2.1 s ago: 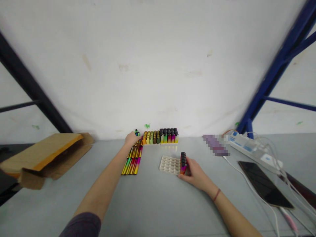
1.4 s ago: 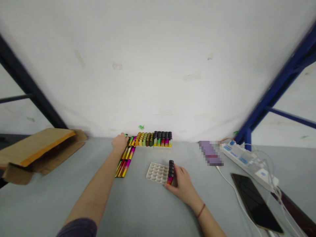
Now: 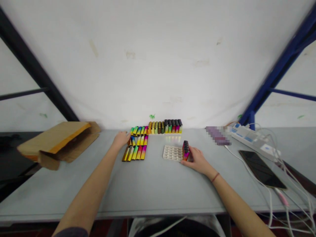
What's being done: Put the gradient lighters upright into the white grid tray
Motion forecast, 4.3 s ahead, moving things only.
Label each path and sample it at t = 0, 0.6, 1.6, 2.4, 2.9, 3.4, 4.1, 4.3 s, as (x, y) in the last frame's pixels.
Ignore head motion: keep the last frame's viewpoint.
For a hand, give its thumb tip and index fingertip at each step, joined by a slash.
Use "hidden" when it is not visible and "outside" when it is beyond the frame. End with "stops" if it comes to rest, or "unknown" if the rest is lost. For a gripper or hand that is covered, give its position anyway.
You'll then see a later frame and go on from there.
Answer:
bunch of gradient lighters: (186, 151) (186, 151) (186, 151) (183, 149) (183, 148) (143, 129) (141, 133) (138, 134)
left hand: (131, 134)/(129, 134) (134, 137)/(132, 138) (190, 160)/(186, 141) (187, 154)/(186, 146) (187, 152)/(184, 146) (148, 132)/(147, 132) (144, 138)/(141, 135) (142, 137)/(137, 136)

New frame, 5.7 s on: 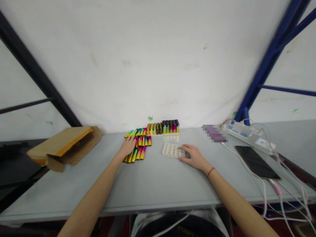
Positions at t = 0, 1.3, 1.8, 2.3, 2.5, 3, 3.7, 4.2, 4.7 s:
white grid tray: (173, 150) (185, 131) (170, 131) stops
white grid tray with black-capped lighters: (171, 130) (176, 145) (176, 148) stops
bunch of gradient lighters: hidden hidden (168, 144) (166, 141) (163, 142) (164, 143) (135, 144) stops
left hand: (134, 142)/(136, 140) (178, 143)/(181, 138) (174, 152)/(166, 134) (171, 147)/(168, 135) (168, 148)/(166, 136) (169, 146)/(166, 137) (137, 148)/(132, 143) (142, 146)/(133, 141) (141, 144)/(139, 142)
right hand: (180, 158)/(179, 149) (191, 135)/(188, 136) (177, 133)/(174, 131) (186, 143)/(182, 135) (180, 155)/(179, 136) (179, 154)/(180, 141) (179, 154)/(181, 144) stops

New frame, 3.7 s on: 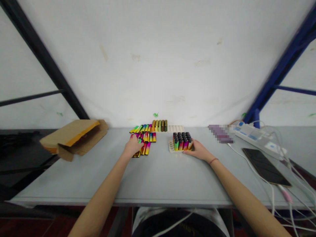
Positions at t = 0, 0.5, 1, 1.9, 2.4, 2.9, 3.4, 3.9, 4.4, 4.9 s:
bunch of gradient lighters: (140, 140) (142, 140) (141, 139) (146, 138) (146, 137) (146, 137) (146, 137) (145, 137) stops
left hand: (142, 143)/(137, 138) (146, 141)/(137, 136) (145, 140)/(143, 138) (141, 138)/(141, 132) (133, 143)/(136, 137) (122, 147)/(121, 145) (140, 146)/(139, 139) (147, 144)/(148, 141) (145, 143)/(143, 136) (144, 140)/(144, 135)

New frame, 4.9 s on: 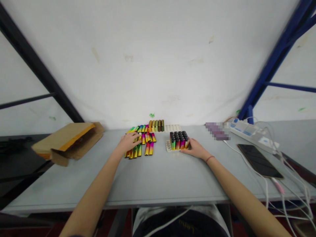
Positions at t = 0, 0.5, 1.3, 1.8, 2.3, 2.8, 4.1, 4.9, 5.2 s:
green-yellow gradient lighter: (173, 144) (173, 144) (173, 144) (173, 144) (172, 155) (136, 147) stops
bunch of gradient lighters: hidden hidden (172, 138) (171, 134) (169, 137) (162, 132) (136, 125) (138, 127) (141, 127)
left hand: (141, 141)/(141, 136) (146, 141)/(150, 135) (150, 151)/(152, 145) (176, 143)/(174, 132) (173, 140)/(172, 134) (165, 130)/(162, 127) (144, 123)/(141, 124) (141, 124)/(138, 125) (145, 123)/(146, 123)
right hand: (181, 151)/(182, 142) (180, 151)/(182, 143) (180, 150)/(182, 142) (181, 150)/(182, 143) (180, 150)/(182, 143) (190, 144)/(192, 142) (183, 142)/(183, 141) (194, 147)/(189, 143) (187, 154)/(185, 141)

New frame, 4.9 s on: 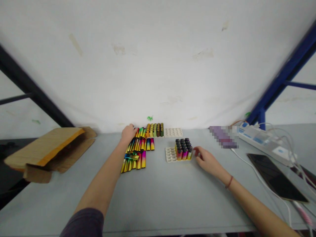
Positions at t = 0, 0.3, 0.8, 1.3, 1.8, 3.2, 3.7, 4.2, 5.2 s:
bunch of gradient lighters: (179, 149) (179, 149) (177, 145) (177, 147) (171, 143) (127, 137) (124, 140) (123, 142) (117, 149)
left hand: (138, 128)/(135, 128) (142, 128)/(144, 128) (183, 157)/(179, 143) (182, 152)/(180, 147) (176, 144)/(172, 140) (130, 138)/(126, 139) (126, 139)/(123, 138) (125, 142)/(124, 136) (136, 161)/(138, 159)
right hand: (198, 158)/(192, 151) (191, 166)/(188, 150) (184, 161)/(186, 142) (184, 161)/(186, 144) (184, 161)/(186, 145) (184, 160)/(186, 146) stops

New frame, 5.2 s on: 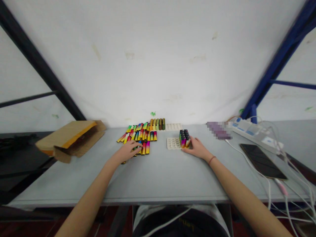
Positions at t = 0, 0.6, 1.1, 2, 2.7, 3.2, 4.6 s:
bunch of gradient lighters: (183, 138) (183, 137) (181, 137) (131, 137) (134, 141) (130, 142) (124, 146)
left hand: (141, 148)/(142, 148) (186, 147)/(184, 132) (184, 143)/(184, 136) (135, 142)/(132, 137) (138, 142)/(133, 138) (133, 141)/(127, 138) (128, 139)/(125, 139)

